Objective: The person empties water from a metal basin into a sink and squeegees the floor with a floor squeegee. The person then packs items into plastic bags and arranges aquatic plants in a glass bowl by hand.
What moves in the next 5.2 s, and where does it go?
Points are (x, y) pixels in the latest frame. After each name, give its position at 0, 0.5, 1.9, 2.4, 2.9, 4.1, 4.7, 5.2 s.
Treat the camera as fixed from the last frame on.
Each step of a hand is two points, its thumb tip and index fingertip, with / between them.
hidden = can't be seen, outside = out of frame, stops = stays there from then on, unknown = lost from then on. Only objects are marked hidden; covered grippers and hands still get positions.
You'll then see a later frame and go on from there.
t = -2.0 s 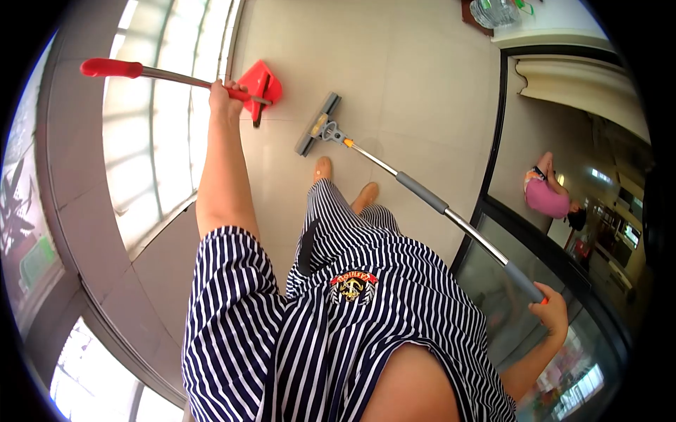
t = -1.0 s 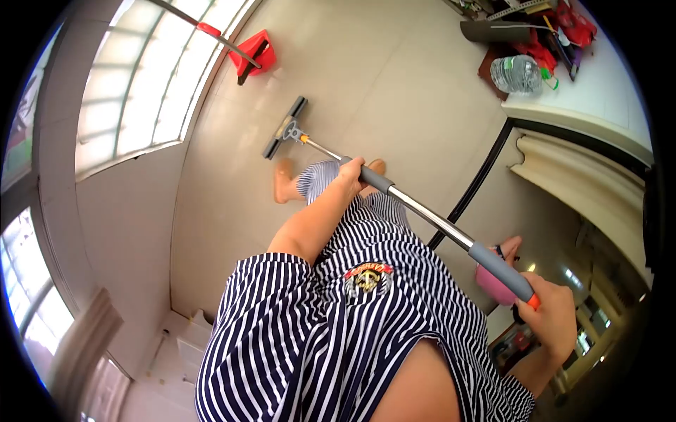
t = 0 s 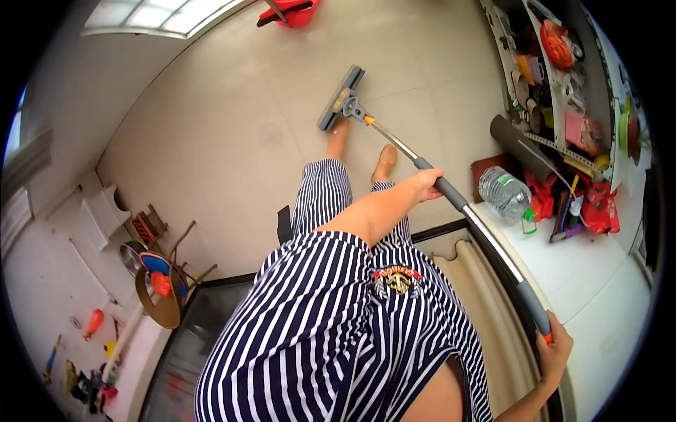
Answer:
gray long-handled floor squeegee: (428, 172) (436, 161) (313, 132) (412, 165) (198, 189) (266, 238) (167, 276) (127, 241)
left hand: (443, 172)/(442, 176) (470, 175)/(465, 178) (379, 158)/(382, 156) (477, 204)/(481, 193) (246, 183)/(248, 174) (316, 234)/(318, 230) (189, 250)/(189, 253) (139, 207)/(140, 208)
right hand: (542, 334)/(552, 312) (554, 293)/(558, 269) (461, 258)/(446, 228) (569, 289)/(573, 258) (277, 244)/(267, 217) (385, 316)/(364, 297) (135, 260)/(136, 256) (73, 224)/(74, 217)

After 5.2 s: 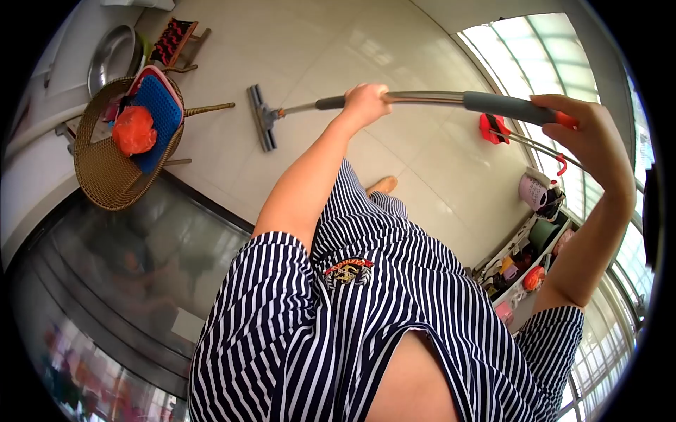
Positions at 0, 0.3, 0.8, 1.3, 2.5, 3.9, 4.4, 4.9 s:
gray long-handled floor squeegee: (332, 102) (376, 99) (403, 196) (311, 71) (490, 196) (464, 16) outside hidden
left hand: (386, 105)/(378, 101) (431, 124)/(427, 119) (427, 241)/(426, 239) (324, 97)/(323, 79) (491, 245)/(490, 245) (514, 63)/(509, 59) outside outside
right hand: (553, 130)/(540, 100) (566, 197)/(562, 172) (487, 324)/(494, 308) (398, 174)/(402, 155) (520, 305)/(514, 307) (590, 95)/(585, 85) outside unknown

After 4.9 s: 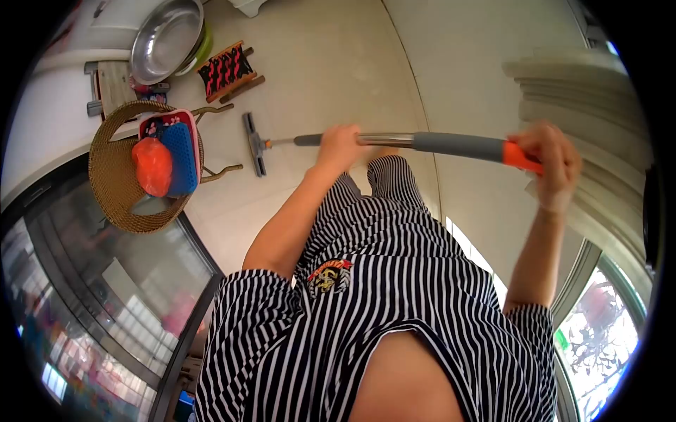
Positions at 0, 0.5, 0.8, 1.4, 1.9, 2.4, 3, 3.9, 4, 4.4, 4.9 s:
gray long-handled floor squeegee: (312, 140) (345, 36) (419, 1) (437, 2) outside (430, 94) (426, 132) (411, 13) (411, 13) (423, 75) (425, 165)
left hand: (367, 145)/(357, 140) (381, 67)/(369, 63) (469, 36)/(459, 31) (496, 60)/(490, 56) (394, 23)/(390, 19) (436, 159)/(435, 156) (431, 192)/(431, 189) (405, 58)/(413, 62) (404, 60)/(413, 63) (413, 126)/(423, 129) (418, 220)/(415, 220)

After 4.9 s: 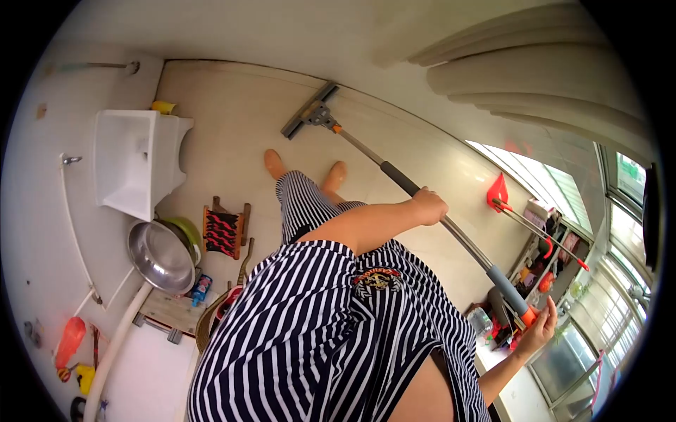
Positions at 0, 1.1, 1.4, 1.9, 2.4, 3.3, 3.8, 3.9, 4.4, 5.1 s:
gray long-handled floor squeegee: (398, 177) (155, 174) (137, 160) hidden hidden hidden hidden hidden (128, 91) (128, 91)
left hand: (437, 217)/(435, 218) (107, 192)/(102, 188) (62, 185)/(70, 190) unknown

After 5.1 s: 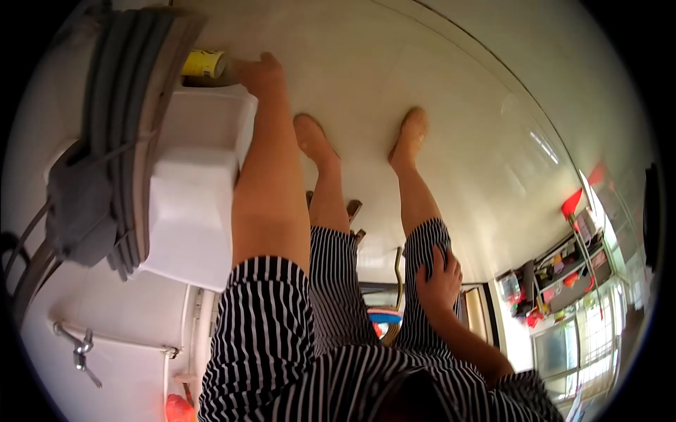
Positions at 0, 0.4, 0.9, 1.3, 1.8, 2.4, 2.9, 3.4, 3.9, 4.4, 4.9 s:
yellow bottle with white cap: (203, 64) (197, 59) (192, 49) (234, 40) (299, 49) (431, 245) (478, 296) (535, 268) (537, 190) (530, 165) (521, 202)
left hand: (265, 56)/(238, 61) (229, 47)/(202, 65) (227, 36)/(201, 43) (263, 34)/(240, 41) (326, 65)/(305, 60) (389, 270)/(389, 224) (432, 289)/(469, 266) (516, 240)/(513, 223) (510, 126)/(503, 118) (508, 106)/(497, 99) (533, 152)/(532, 151)
right hand: (426, 268)/(439, 246) (428, 273)/(430, 256) (438, 274)/(439, 261) (441, 275)/(440, 260) (438, 272)/(439, 258) (447, 264)/(434, 255) (489, 303)/(489, 286) (521, 280)/(519, 276) (528, 198)/(528, 198) (524, 174)/(525, 176) (514, 217)/(517, 214)

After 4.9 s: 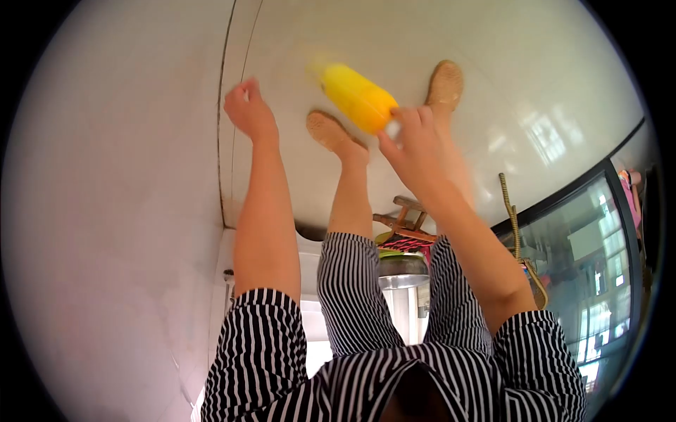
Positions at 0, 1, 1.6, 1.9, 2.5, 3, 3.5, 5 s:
left hand: (253, 83)/(251, 84) (193, 318)/(190, 282) unknown

